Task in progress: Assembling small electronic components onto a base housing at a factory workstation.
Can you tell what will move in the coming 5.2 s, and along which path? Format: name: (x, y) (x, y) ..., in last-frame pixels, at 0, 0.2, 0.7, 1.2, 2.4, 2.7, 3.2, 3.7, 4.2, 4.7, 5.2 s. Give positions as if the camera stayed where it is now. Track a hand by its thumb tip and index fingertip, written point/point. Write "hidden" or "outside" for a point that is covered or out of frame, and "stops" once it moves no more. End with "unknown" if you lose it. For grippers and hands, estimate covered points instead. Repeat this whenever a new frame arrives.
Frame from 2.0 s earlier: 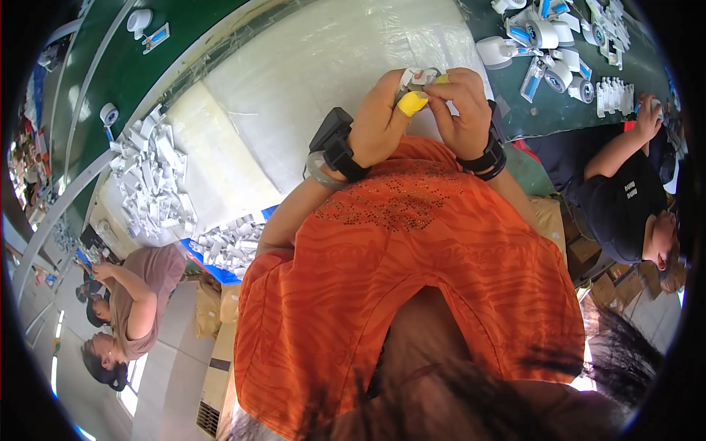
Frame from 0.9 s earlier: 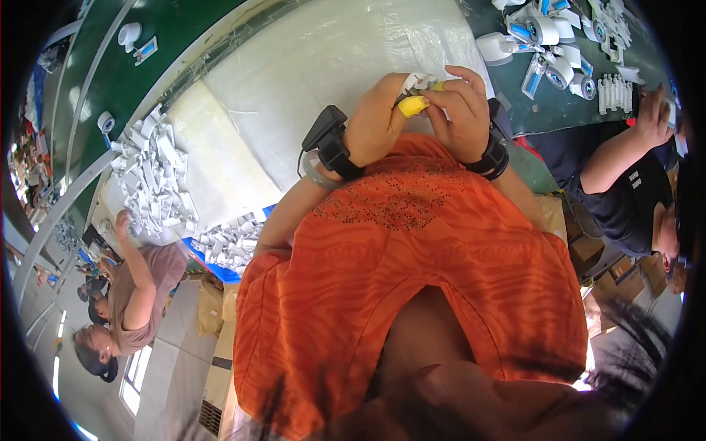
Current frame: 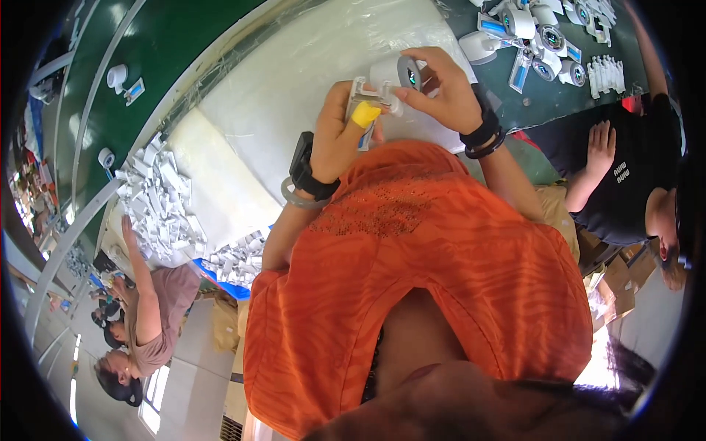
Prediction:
white mini fan head with wired battery handle: (382, 92) (391, 88) (399, 93) (394, 94) (129, 102) stops
white mini fan head with wired battery handle: (481, 45) (481, 45) (481, 45) (481, 45) (481, 45) (486, 46) (391, 80) (374, 95) (368, 91) (385, 93) (389, 95)
left hand: (370, 105)/(376, 96) (360, 99)/(361, 98) (365, 104)/(363, 99) (367, 107)/(367, 101) (293, 68)/(299, 57) (366, 98)/(372, 85) (393, 107)/(393, 89) (372, 111)/(378, 91) (361, 103)/(370, 80) (382, 114)/(388, 87) (382, 118)/(387, 87)
right hand: (402, 93)/(404, 54) (405, 87)/(421, 46) (409, 89)/(422, 51) unknown

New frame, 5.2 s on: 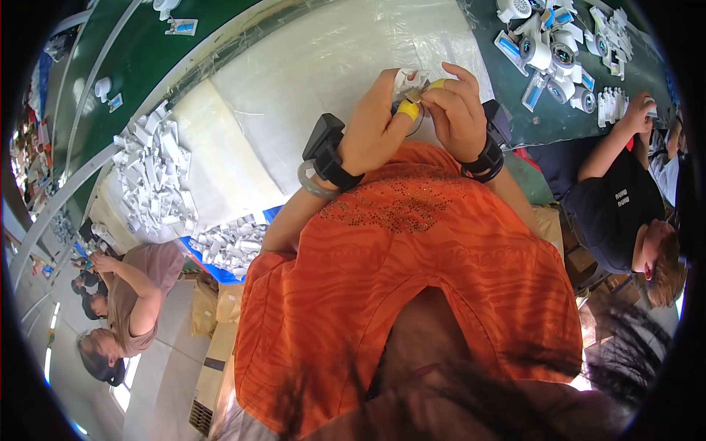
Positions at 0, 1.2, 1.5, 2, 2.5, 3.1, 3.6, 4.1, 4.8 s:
white mini fan head with wired battery handle: (410, 86) (411, 90) (409, 90) (409, 92) (418, 98) (418, 91) (416, 90) (415, 89) (267, 20)
left hand: (401, 107)/(409, 79) (403, 104)/(411, 78) (408, 116)/(412, 88) (407, 106)/(413, 85) (407, 102)/(423, 93) (388, 101)/(389, 96) (384, 99)/(387, 94) (387, 99)/(390, 92) (231, 26)/(241, 15)
right hand: (424, 103)/(426, 95) (423, 106)/(424, 97) (423, 107)/(423, 98) (421, 106)/(423, 97) (425, 96)/(407, 74) (421, 90)/(442, 54) (420, 91)/(440, 55) unknown

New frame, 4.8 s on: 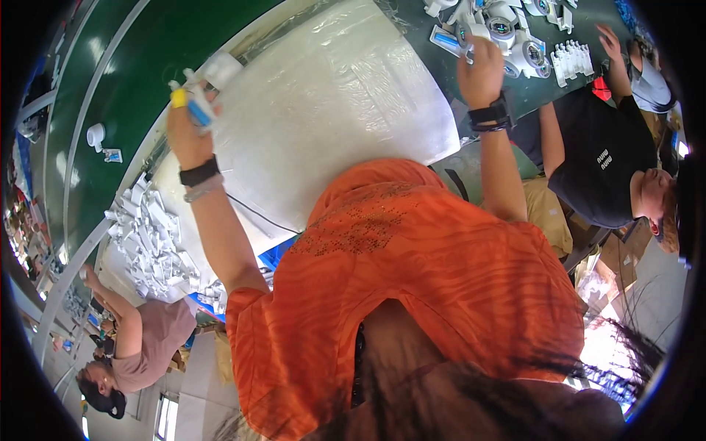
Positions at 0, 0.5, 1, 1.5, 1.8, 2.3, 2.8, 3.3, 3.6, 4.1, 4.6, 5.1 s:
white mini fan head with wired battery handle: (205, 89) (117, 150) stops
white mini fan head with wired battery handle: (472, 34) (463, 37) (360, 119) (350, 131) (345, 134) (339, 132) (334, 119) (339, 120) (343, 122) stops
small flat metal pry tool: hidden hidden hidden (358, 120) (354, 141) (364, 144) (359, 135) (354, 125) stops
left hand: (180, 96)/(187, 83) (248, 108)/(249, 93) (351, 114)/(345, 79) (331, 125)/(328, 100) (346, 118)/(353, 97) (336, 117)/(347, 104) (334, 117)/(344, 101) (336, 124)/(348, 98) (345, 131)/(361, 105) (348, 136)/(362, 109) stops
right hand: (455, 54)/(461, 32) (459, 54)/(469, 22) (401, 152)/(360, 113) (372, 144)/(365, 143) (367, 152)/(360, 158) (374, 150)/(366, 146) (374, 114)/(372, 104) (369, 130)/(366, 125) stops

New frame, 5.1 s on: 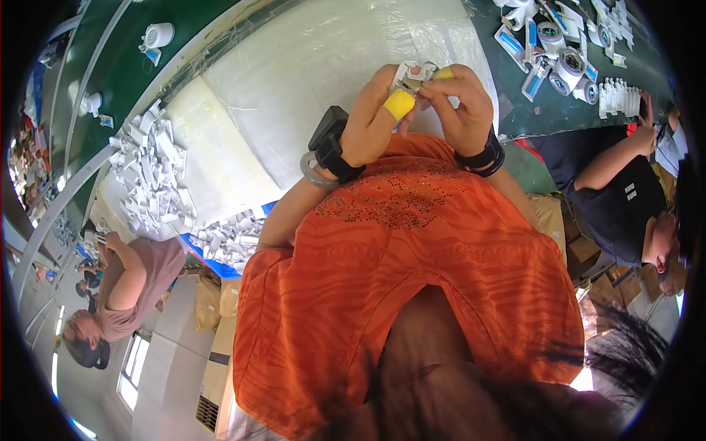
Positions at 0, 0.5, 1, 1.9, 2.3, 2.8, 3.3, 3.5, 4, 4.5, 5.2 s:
white mini fan head with wired battery handle: (413, 77) (412, 78) (424, 81) (488, 72) (478, 74) (473, 71) outside outside outside stops
white mini fan head with wired battery handle: (550, 35) (550, 35) (550, 35) (550, 35) (550, 35) (550, 35) (550, 35) (546, 34) (471, 27) (399, 81) (361, 90)
left hand: (405, 96)/(423, 77) (413, 95)/(421, 80) (412, 87)/(425, 80) (384, 88)/(388, 78) (385, 87)/(390, 79) (387, 86)/(394, 79) (258, 9)/(268, 2) (232, 16)/(225, 8) (384, 68)/(385, 45) (401, 121)/(399, 97) (370, 114)/(368, 87)
right hand: (426, 94)/(426, 86) (430, 93)/(429, 86) (441, 81)/(448, 51) (423, 73)/(442, 43) (423, 75)/(441, 44) (422, 72)/(441, 42) (479, 25)/(490, 15) (496, 17)/(505, 13) (493, 32)/(484, 34) (417, 92)/(416, 70) (384, 89)/(382, 82)

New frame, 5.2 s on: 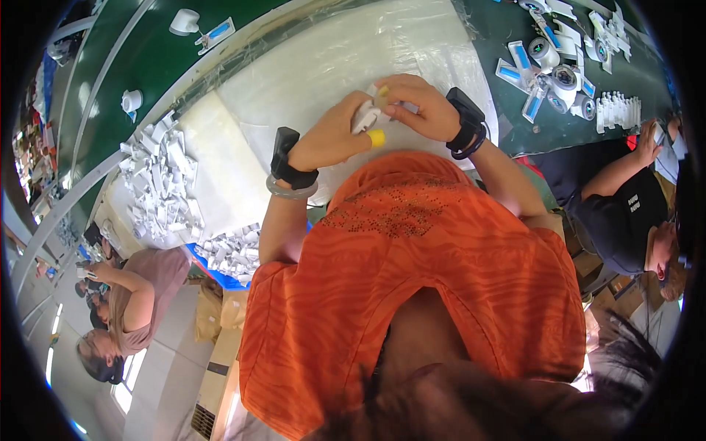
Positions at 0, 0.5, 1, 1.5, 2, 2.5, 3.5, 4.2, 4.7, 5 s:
white mini fan head with wired battery handle: (368, 112) (382, 118) (395, 127) (380, 95) (392, 102) (394, 104) (400, 109) (403, 112) (427, 101) (430, 101)
small flat metal pry tool: hidden (400, 110) (401, 103) (402, 96) (399, 110) (399, 110) (406, 113) hidden hidden hidden
left hand: (376, 135)/(374, 109) (365, 113)/(382, 94) (380, 120)/(400, 93) (381, 105)/(388, 89) (393, 123)/(400, 96) (396, 124)/(405, 97) (405, 124)/(408, 103) (404, 122)/(416, 108) (383, 120)/(382, 110) (384, 118)/(380, 110)
right hand: (389, 112)/(388, 105) (413, 116)/(403, 127) (422, 132)/(413, 138) (415, 107)/(415, 99) (413, 116)/(411, 109) (412, 116)/(410, 110) (419, 120)/(418, 116) (429, 95)/(431, 64) (413, 98)/(432, 62) (414, 98)/(434, 62)

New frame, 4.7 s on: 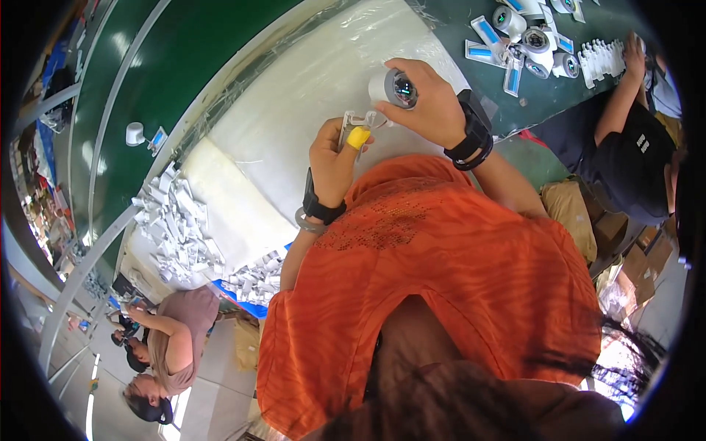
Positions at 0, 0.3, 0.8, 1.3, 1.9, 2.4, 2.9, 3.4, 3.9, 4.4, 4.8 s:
white mini fan head with wired battery handle: (373, 111) (382, 109) (380, 108) (298, 69) (136, 116) stops
white mini fan head with wired battery handle: (537, 42) (537, 42) (537, 42) (537, 42) (537, 43) (519, 30) (413, 96) (366, 118) (365, 112) (367, 111) (373, 111)
small flat metal pry tool: hidden hidden hidden hidden hidden hidden hidden hidden (410, 88) (383, 115) (386, 114)
left hand: (359, 133)/(358, 123) (360, 130)/(356, 123) (362, 129)/(359, 122) (265, 74)/(272, 70) (251, 92)/(249, 80) (292, 103)/(293, 89) (397, 114)/(388, 69) (375, 128)/(358, 90) (371, 111)/(379, 96) (381, 127)/(383, 103) (384, 132)/(388, 103)
right hand: (382, 105)/(392, 64) (384, 104)/(394, 63) (384, 103)/(394, 63) (431, 79)/(437, 60) (515, 56)/(506, 44) (507, 49)/(508, 41) (421, 87)/(414, 94) (404, 125)/(410, 124) (404, 108)/(407, 101) (399, 119)/(396, 113) (400, 120)/(398, 113)

